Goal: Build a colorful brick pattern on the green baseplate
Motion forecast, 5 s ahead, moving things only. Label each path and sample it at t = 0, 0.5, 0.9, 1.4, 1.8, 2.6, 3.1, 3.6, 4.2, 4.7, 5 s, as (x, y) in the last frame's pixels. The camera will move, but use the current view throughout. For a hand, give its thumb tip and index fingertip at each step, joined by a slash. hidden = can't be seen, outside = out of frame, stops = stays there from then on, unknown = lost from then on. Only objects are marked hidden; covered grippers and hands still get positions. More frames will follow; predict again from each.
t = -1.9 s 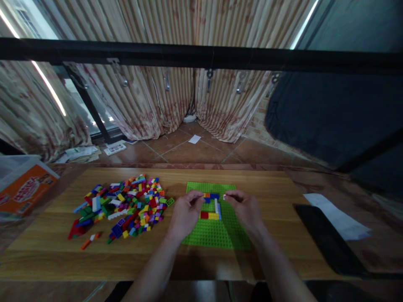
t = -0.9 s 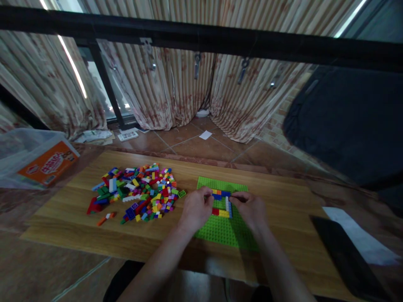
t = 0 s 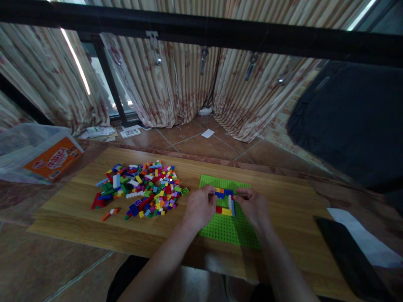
long blue brick: (134, 209) (134, 209) (134, 209) (134, 209) (134, 209) (162, 196) (182, 187) (201, 187) (178, 209) (182, 207) (182, 207)
left hand: (214, 197)/(218, 195) (214, 198)/(219, 196) (213, 196)/(218, 195) (211, 185)/(217, 182) (184, 174)/(190, 171) (118, 167)/(119, 165) (172, 176)/(173, 173) (173, 185)/(176, 181) (149, 196)/(151, 192) (152, 183)/(156, 182) (198, 188)/(198, 184)
right hand: (235, 195)/(234, 192) (235, 196)/(233, 191) (237, 194)/(235, 191) (215, 195)/(212, 191) (177, 214)/(169, 214) (140, 216)/(131, 202) (179, 194)/(181, 178) (198, 191)/(201, 179) (181, 213)/(173, 202) (192, 202)/(185, 197) (202, 197)/(198, 187)

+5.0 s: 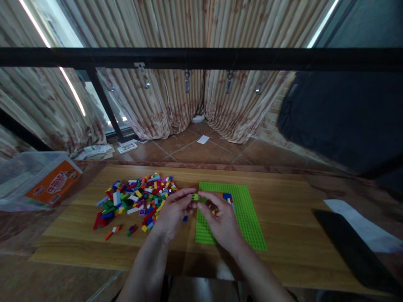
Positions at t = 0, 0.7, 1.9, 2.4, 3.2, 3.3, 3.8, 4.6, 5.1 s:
small lime green brick: (196, 197) (234, 192) (225, 202) (226, 200) hidden hidden hidden (225, 201) (225, 201)
left hand: (195, 196)/(196, 192) (215, 197)/(216, 196) (219, 209)/(224, 203) (219, 210)/(225, 204) (220, 212)/(226, 202) (219, 213)/(226, 203) (220, 214)/(225, 204) (207, 197)/(211, 187) (177, 181)/(176, 176)
right hand: (201, 204)/(196, 195) (235, 195)/(232, 194) (228, 205)/(224, 198) (226, 204)/(223, 200) (231, 198)/(228, 195) (230, 199)/(227, 194) (229, 200)/(226, 194) (235, 192)/(231, 191) (229, 192)/(226, 192)

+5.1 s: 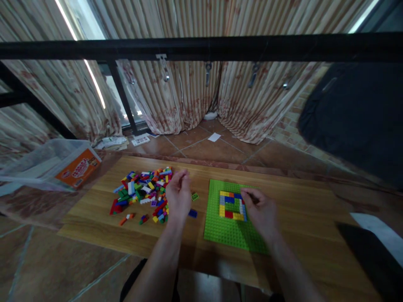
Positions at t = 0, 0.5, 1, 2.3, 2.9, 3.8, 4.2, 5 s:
long blue brick: (192, 213) (192, 213) (192, 214) (231, 199) (229, 206) (231, 207) (231, 206) (232, 204)
left hand: (189, 176)/(189, 171) (172, 173)/(171, 170) (176, 173)/(174, 171) (223, 194)/(227, 193) (223, 202)/(230, 203) (225, 206)/(229, 210) (224, 206)/(227, 212) (229, 209)/(233, 207)
right hand: (242, 192)/(239, 192) (204, 210)/(199, 210) (192, 218)/(187, 214) (243, 201)/(238, 198) (234, 209)/(230, 208) (237, 207)/(232, 207) (236, 208)/(231, 208) (250, 196)/(243, 195)

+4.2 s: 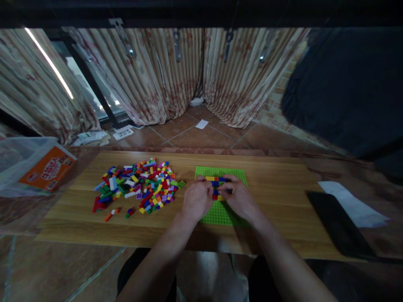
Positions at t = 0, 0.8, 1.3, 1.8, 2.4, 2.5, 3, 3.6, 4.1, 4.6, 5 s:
long red brick: hidden hidden hidden hidden hidden hidden hidden (169, 185) (237, 224) (237, 224) (233, 210)
left hand: (209, 190)/(212, 195) (214, 193)/(218, 190) (213, 203)/(214, 192) (214, 207)/(212, 192) (211, 214)/(210, 193) (199, 217)/(200, 195) (161, 195)/(166, 184) (173, 185)/(174, 181) (212, 185)/(212, 182) (220, 195)/(223, 189) (258, 248)/(259, 247)
right hand: (221, 191)/(216, 191) (232, 178)/(226, 179) (223, 193)/(215, 192) (228, 201)/(214, 192) (230, 205)/(215, 192) (231, 204)/(215, 191) (227, 195)/(218, 189) (247, 190)/(238, 187) (224, 190)/(217, 185) (247, 186)/(241, 185) (256, 186)/(248, 185)

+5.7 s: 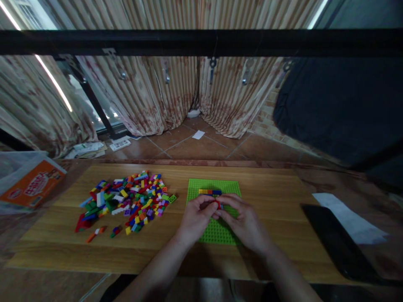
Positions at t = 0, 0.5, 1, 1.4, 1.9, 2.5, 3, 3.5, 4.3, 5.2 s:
green baseplate: (215, 210) (215, 210) (215, 210) (215, 210) (215, 210) (215, 210) (215, 210) (215, 210) (215, 210) (231, 206)
long blue brick: (207, 201) (207, 201) (207, 201) (207, 201) (207, 201) (207, 201) (207, 201) (207, 201) (207, 201) (225, 205)
long red brick: (217, 204) (218, 203) (216, 205) (216, 205) (215, 205) (215, 206) (215, 206) (216, 205) (214, 205) (232, 201)
left hand: (219, 204)/(219, 204) (198, 194)/(199, 191) (201, 197)/(204, 196) (203, 201)/(207, 199) (206, 207)/(213, 203) (208, 216)/(213, 209) (209, 217)/(213, 209) (210, 216)/(213, 207) (204, 211)/(211, 203) (189, 197)/(193, 191)
right hand: (218, 210)/(213, 202) (219, 206)/(216, 201) (216, 207)/(214, 203) (215, 208)/(214, 203) (217, 200)/(217, 198) (219, 200)/(217, 199) (220, 199)/(218, 199) (219, 200)/(217, 197) (219, 198)/(218, 194) (230, 214)/(222, 186)

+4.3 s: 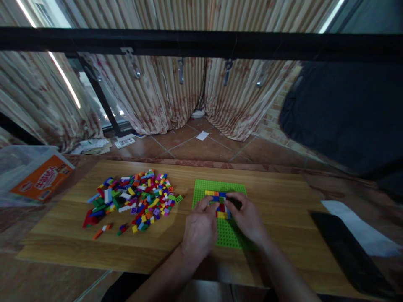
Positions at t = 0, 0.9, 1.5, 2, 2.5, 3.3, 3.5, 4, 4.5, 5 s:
green baseplate: (222, 212) (238, 209) (226, 212) (219, 211) stops
long blue brick: (215, 200) (232, 207) (223, 217) (218, 216) stops
long red brick: (222, 206) (239, 203) (227, 211) (224, 205) stops
left hand: (211, 212)/(218, 205) (196, 197)/(200, 191) (202, 203)/(208, 197) (212, 211)/(216, 206) (208, 211)/(211, 208) (194, 205)/(199, 202) (179, 199)/(185, 201) (130, 196)/(137, 189) (118, 205)/(125, 195) (122, 201)/(129, 199)
right hand: (226, 200)/(225, 196) (237, 217)/(230, 188) (231, 203)/(229, 185) (228, 200)/(226, 197) (223, 199)/(222, 198) (222, 199)/(222, 199) (222, 199)/(222, 199) (221, 199)/(220, 200) stops

